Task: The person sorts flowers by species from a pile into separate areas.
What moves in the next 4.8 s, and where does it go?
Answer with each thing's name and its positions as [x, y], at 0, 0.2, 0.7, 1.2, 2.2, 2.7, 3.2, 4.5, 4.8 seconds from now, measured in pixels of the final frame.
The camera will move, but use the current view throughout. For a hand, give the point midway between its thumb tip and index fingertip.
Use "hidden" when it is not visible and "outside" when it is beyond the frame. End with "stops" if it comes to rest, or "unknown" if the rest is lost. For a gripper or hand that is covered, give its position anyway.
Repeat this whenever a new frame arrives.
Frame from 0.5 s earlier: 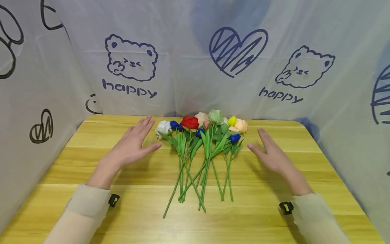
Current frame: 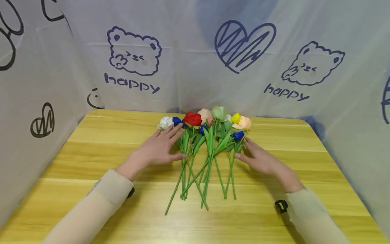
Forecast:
bunch of artificial flowers: [203, 140] [203, 140] [203, 141] [192, 140] [132, 138] [111, 137] [112, 136] [117, 137] [117, 137]
pale green rose: [216, 134] [216, 134] [215, 134] [202, 133] [142, 129] [123, 128] [123, 128] stops
peach rose: [238, 129] [238, 129] [236, 129] [222, 127] [164, 122] [146, 121] [147, 121] [151, 122] [151, 122]
blue tulip: [222, 148] [222, 148] [218, 148] [205, 146] [146, 140] [128, 139] [129, 139] stops
yellow tulip: [234, 121] [234, 121] [231, 120] [217, 118] [158, 111] [140, 111] [142, 110] [145, 111] [145, 111]
left hand: [185, 142] [191, 146] [195, 150] [186, 151] [129, 150] [109, 150] [109, 148] [126, 124] [127, 125]
right hand: [237, 144] [232, 148] [223, 150] [205, 150] [149, 144] [130, 144] [132, 142] [147, 135] [147, 140]

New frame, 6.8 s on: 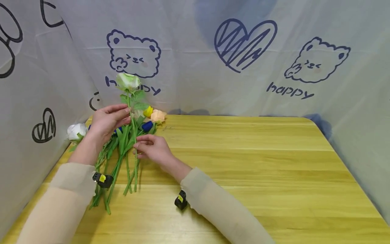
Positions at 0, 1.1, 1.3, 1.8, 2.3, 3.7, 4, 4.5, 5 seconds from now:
pale green rose: [132, 113] [215, 112] [240, 117] [295, 138] [312, 147] [317, 150] stops
peach rose: [153, 125] [153, 125] [153, 125] [153, 125] [153, 125] [156, 138] [160, 140] [164, 127] [184, 114]
left hand: [132, 108] [147, 131] [146, 140] [146, 153] [145, 153] [146, 155] [148, 154] [150, 145] [173, 133]
right hand: [137, 141] [216, 136] [240, 142] [292, 160] [315, 166] [319, 160] [315, 154] [289, 140] [241, 134]

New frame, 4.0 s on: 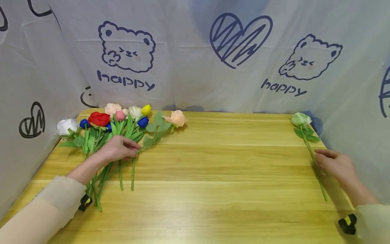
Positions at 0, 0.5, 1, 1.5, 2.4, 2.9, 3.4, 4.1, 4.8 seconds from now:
peach rose: [155, 136] [158, 123] [179, 110] [193, 97] [197, 112] [218, 106] [257, 111] [291, 132] [294, 138]
pink tulip: [119, 134] [119, 134] [119, 134] [119, 134] [119, 134] [119, 134] [119, 134] [119, 134] [124, 143]
left hand: [142, 150] [144, 142] [168, 130] [190, 123] [199, 130] [192, 129] [158, 127] [124, 140] [119, 152]
right hand: [307, 150] [283, 136] [235, 130] [200, 140] [201, 148] [219, 143] [254, 145] [293, 158] [299, 164]

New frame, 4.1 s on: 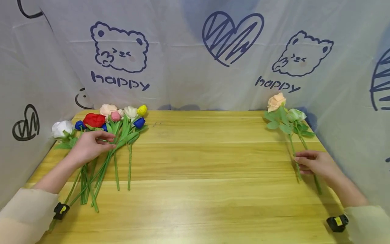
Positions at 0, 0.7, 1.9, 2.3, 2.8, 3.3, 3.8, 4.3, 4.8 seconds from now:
pink tulip: [113, 139] [114, 142] [118, 138] [128, 130] [161, 118] [190, 112] [199, 116] [201, 117] [221, 111]
left hand: [120, 140] [115, 152] [116, 147] [129, 139] [162, 130] [191, 125] [200, 126] [202, 125] [179, 121]
right hand: [288, 154] [294, 160] [290, 146] [269, 136] [230, 134] [201, 144] [200, 150] [203, 149] [222, 143]

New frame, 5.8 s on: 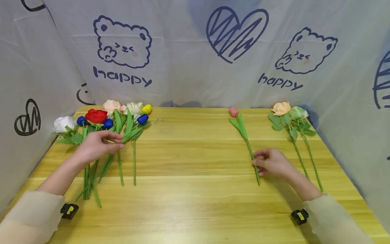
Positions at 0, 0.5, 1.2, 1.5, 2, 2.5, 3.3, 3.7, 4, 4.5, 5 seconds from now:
blue tulip: [124, 139] [124, 139] [123, 140] [123, 140] [124, 140] [126, 134] [167, 108] [190, 112] [199, 117] [204, 117] [218, 114]
left hand: [127, 141] [118, 151] [117, 154] [117, 154] [116, 154] [120, 145] [164, 122] [190, 125] [199, 131] [202, 132] [185, 129]
right hand: [248, 157] [247, 161] [247, 161] [247, 160] [248, 155] [250, 146] [222, 134] [204, 143] [201, 150] [203, 150] [218, 144]

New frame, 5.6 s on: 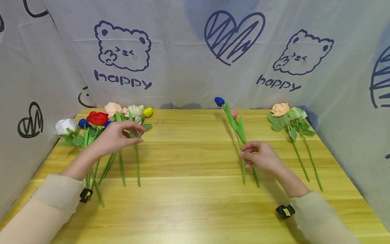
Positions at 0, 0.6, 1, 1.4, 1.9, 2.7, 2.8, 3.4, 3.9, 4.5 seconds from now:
yellow tulip: [130, 134] [130, 134] [129, 134] [131, 133] [132, 132] [134, 123] [136, 119] [171, 114] [200, 118] [203, 120]
left hand: [145, 136] [125, 142] [126, 143] [128, 143] [127, 142] [130, 134] [134, 131] [169, 127] [196, 132] [201, 134]
right hand: [237, 150] [238, 157] [237, 159] [236, 158] [236, 157] [238, 142] [237, 139] [222, 133] [205, 146] [202, 154]

